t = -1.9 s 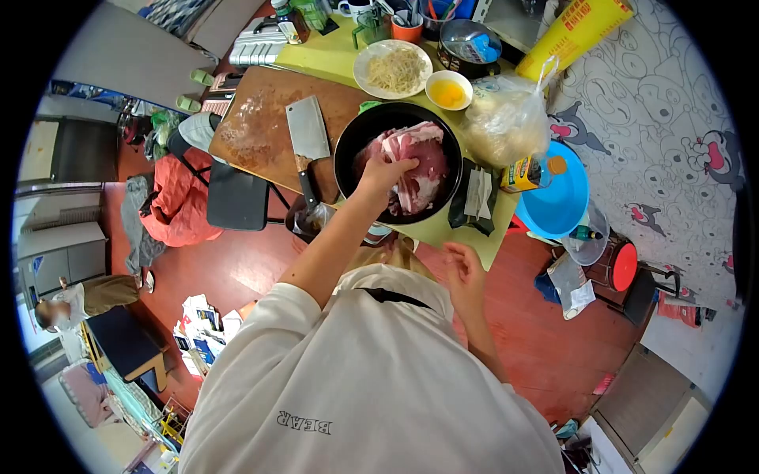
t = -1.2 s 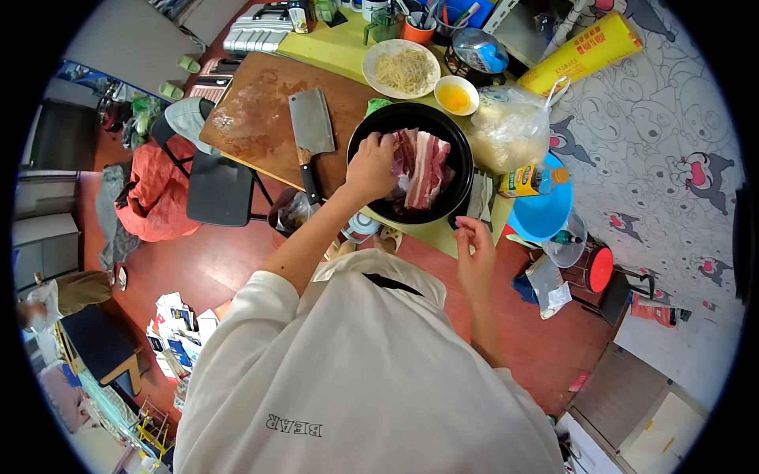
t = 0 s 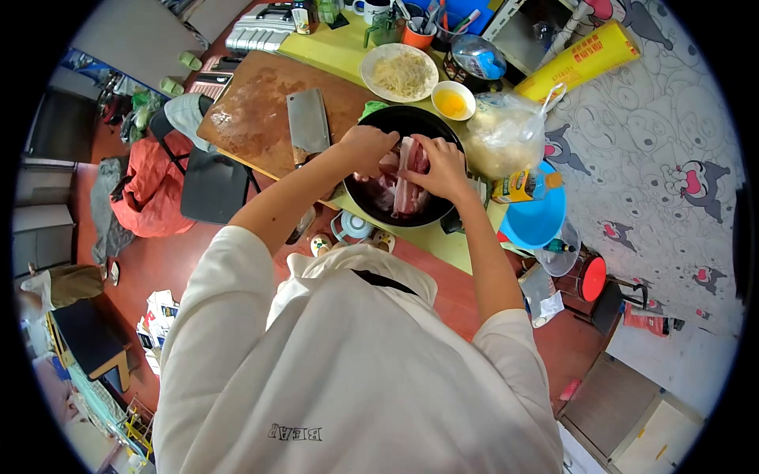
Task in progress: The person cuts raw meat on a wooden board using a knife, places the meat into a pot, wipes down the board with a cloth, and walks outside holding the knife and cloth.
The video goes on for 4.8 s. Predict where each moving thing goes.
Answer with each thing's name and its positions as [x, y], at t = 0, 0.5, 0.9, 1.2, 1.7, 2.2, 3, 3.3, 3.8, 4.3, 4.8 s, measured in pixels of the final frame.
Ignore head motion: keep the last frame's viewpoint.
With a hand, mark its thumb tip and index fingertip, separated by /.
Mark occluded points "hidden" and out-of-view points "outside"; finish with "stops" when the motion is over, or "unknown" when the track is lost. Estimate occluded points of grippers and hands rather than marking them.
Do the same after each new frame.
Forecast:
green cloth: [372, 108] [372, 108] [376, 108] [375, 110] [267, 144] [233, 205] [261, 205] [262, 218] [245, 136] [267, 130] [267, 130]
left hand: [371, 174]/[383, 147] [355, 133]/[357, 122] [356, 125]/[371, 110] [360, 112]/[362, 99] [240, 118]/[253, 106] [211, 214]/[216, 198] [246, 210]/[252, 197] [242, 201]/[253, 202] [225, 136]/[232, 131] [314, 170]/[313, 156] [365, 172]/[370, 158]
right hand: [405, 177]/[416, 138] [407, 163]/[423, 133] [430, 201]/[439, 179] [443, 228]/[454, 211] [315, 181]/[320, 148] [228, 225]/[229, 216] [266, 221]/[263, 192] [268, 216]/[274, 202] [427, 202]/[432, 196] [391, 192]/[427, 158] [411, 182]/[431, 161]

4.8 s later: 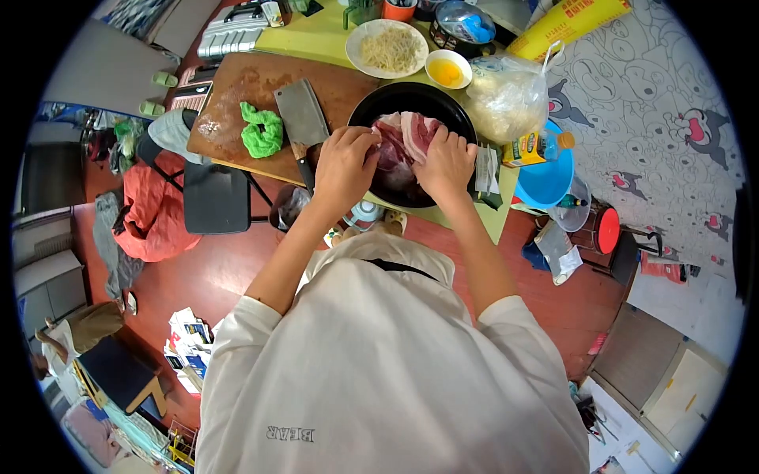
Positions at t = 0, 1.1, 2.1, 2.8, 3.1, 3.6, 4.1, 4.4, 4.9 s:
slab of raw pork belly: [419, 139] [438, 131] [433, 116] [424, 140] [424, 137] [419, 148] [422, 140] [431, 151] [425, 153]
left hand: [376, 157]/[378, 142] [391, 165]/[408, 149] [386, 174]/[386, 169] [384, 162]/[398, 133] [385, 157]/[398, 131] [384, 160]/[398, 135] [390, 150]/[395, 128] [387, 140]/[398, 118] [368, 146]/[365, 136]
right hand: [422, 159]/[440, 134] [435, 121]/[457, 131] [432, 130]/[444, 117] [418, 158]/[437, 135] [418, 154]/[433, 129] [409, 142]/[410, 116] [420, 135]/[421, 116] [434, 132]/[438, 109] [427, 142]/[436, 121]

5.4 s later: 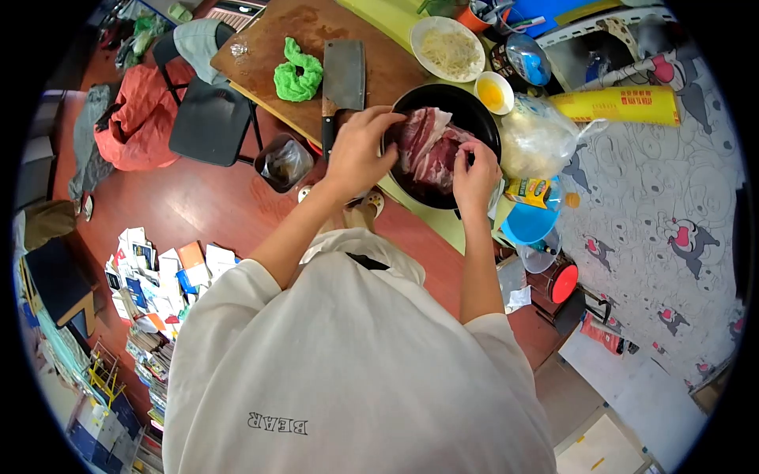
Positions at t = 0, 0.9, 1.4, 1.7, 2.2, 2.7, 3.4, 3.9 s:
green cloth: [298, 72] [275, 75] [206, 160] [196, 188] [268, 89] [303, 33] [318, 17] [259, 56]
left hand: [389, 147]/[401, 118] [259, 69]/[271, 66] [189, 165]/[193, 154] [186, 191]/[190, 181] [199, 190]/[200, 182] [199, 73]/[199, 66] [215, 45]/[222, 44] [215, 45]/[222, 44]
right hand: [460, 156]/[466, 147] [450, 136]/[461, 119] [214, 143]/[214, 130] [192, 197]/[196, 171] [264, 45]/[256, 60] [300, 53]/[301, 33] [325, 15]/[328, 2] [271, 51]/[260, 40]

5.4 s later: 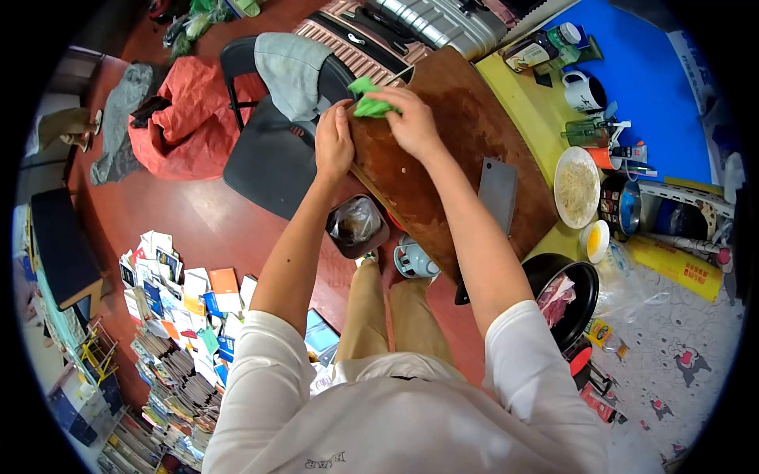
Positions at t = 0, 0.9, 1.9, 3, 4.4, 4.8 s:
green cloth: [370, 101] [434, 147] [411, 194] [548, 228] [519, 263] [544, 237]
cleaver with black handle: [495, 201] [495, 201] [495, 201] [485, 218] [501, 245] [502, 262]
left hand: [340, 108]/[349, 102] [341, 110]/[349, 108] [341, 111]/[345, 109] [473, 271]/[463, 250] [481, 313]/[474, 308] [462, 332]/[449, 318]
right hand: [393, 113]/[372, 96] [434, 168]/[435, 152] [424, 226]/[421, 199] [551, 229]/[563, 213] [506, 274]/[528, 256] [555, 232]/[558, 224]

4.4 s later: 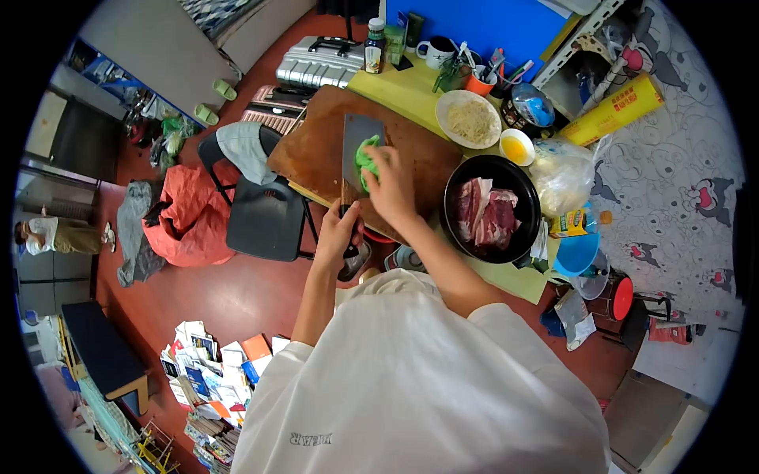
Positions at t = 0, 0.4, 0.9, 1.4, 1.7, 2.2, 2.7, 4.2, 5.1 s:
green cloth: [368, 160] [406, 147] [338, 173] [402, 156] [409, 160] [403, 159] [404, 159] [391, 171] [384, 175]
cleaver with black handle: [357, 160] [355, 165] [382, 165] [314, 164] [301, 134] [317, 129] stops
left hand: [358, 203]/[358, 206] [344, 217]/[338, 216] [344, 218]/[335, 202] [297, 212]/[285, 202] [291, 163]/[280, 161] [306, 158]/[294, 149] [233, 119]/[225, 131] [321, 261]/[327, 273] [323, 265]/[332, 279]
right hand: [367, 173]/[369, 152] [408, 137]/[414, 134] [338, 174]/[341, 160] [408, 141]/[408, 138] [403, 172]/[410, 152] [404, 175]/[403, 154] [407, 179]/[405, 159] [379, 183]/[386, 161] [389, 183]/[389, 169]

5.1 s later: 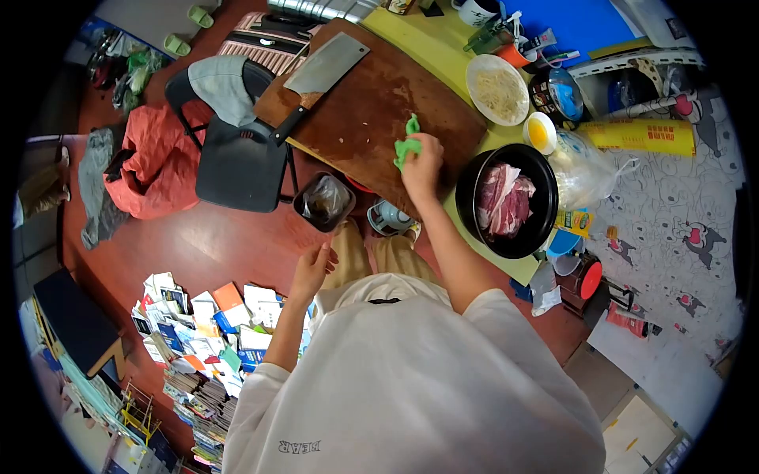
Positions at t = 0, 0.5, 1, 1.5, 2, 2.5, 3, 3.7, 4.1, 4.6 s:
green cloth: [407, 143] [377, 129] [376, 120] [363, 131] [386, 142] [416, 220] [477, 306] [500, 361] [434, 279] [402, 151]
cleaver with black handle: [321, 73] [321, 73] [321, 73] [321, 73] [321, 73] [321, 73] [321, 73] [321, 73] [322, 73] [272, 86]
left hand: [326, 244]/[334, 258] [326, 251]/[333, 264] [316, 261]/[325, 272] [323, 258]/[330, 268] [351, 161]/[348, 151] [343, 247]/[344, 245] [377, 282]/[377, 280] [341, 222]/[338, 216] [300, 133]/[282, 122] [259, 165]/[244, 166]
right hand: [411, 154]/[414, 139] [368, 147]/[380, 126] [374, 131]/[381, 109] [366, 125]/[367, 115] [404, 136]/[381, 126] [432, 207]/[407, 202] [491, 297]/[473, 297] [513, 364]/[507, 350] [443, 275]/[436, 258] [411, 162]/[420, 144]

